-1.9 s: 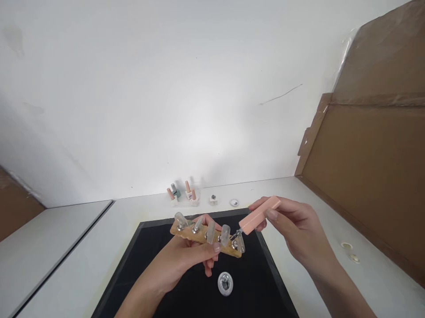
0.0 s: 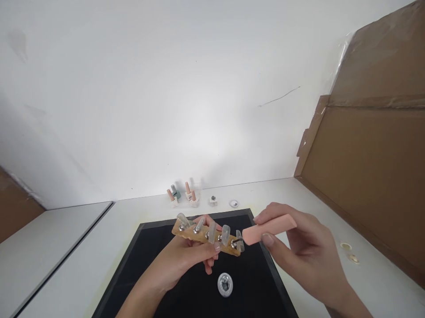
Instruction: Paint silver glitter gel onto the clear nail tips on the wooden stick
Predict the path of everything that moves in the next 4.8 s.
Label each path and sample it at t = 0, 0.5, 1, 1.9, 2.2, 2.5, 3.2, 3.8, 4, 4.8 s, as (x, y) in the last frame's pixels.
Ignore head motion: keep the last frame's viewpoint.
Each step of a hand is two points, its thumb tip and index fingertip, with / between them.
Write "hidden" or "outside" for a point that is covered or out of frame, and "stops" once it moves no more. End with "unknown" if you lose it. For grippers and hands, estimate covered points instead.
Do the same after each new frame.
wooden stick with clear nail tips: (207, 238) (210, 241) (209, 242) (210, 242) (209, 243) (209, 242) (211, 248) (212, 244) stops
gel polish brush with pink handle: (268, 230) (258, 226) (262, 223) (259, 227) (263, 222) (264, 228) (264, 229) (258, 229) (259, 220) (255, 227)
left hand: (224, 243)/(218, 239) (228, 248)/(221, 243) (228, 249)/(221, 243) (230, 255)/(223, 242) (229, 256)/(223, 242) (230, 255)/(224, 241) (230, 263)/(225, 246) (232, 259)/(225, 245) (231, 261)/(224, 245) (231, 254)/(226, 245)
right hand: (260, 229)/(260, 237) (252, 228)/(252, 239) (255, 224)/(254, 231) (251, 229)/(253, 236) (255, 224)/(255, 232) (255, 230)/(256, 233) (254, 232)/(256, 236) (251, 230)/(251, 237) (253, 221)/(254, 233) (248, 228)/(249, 241)

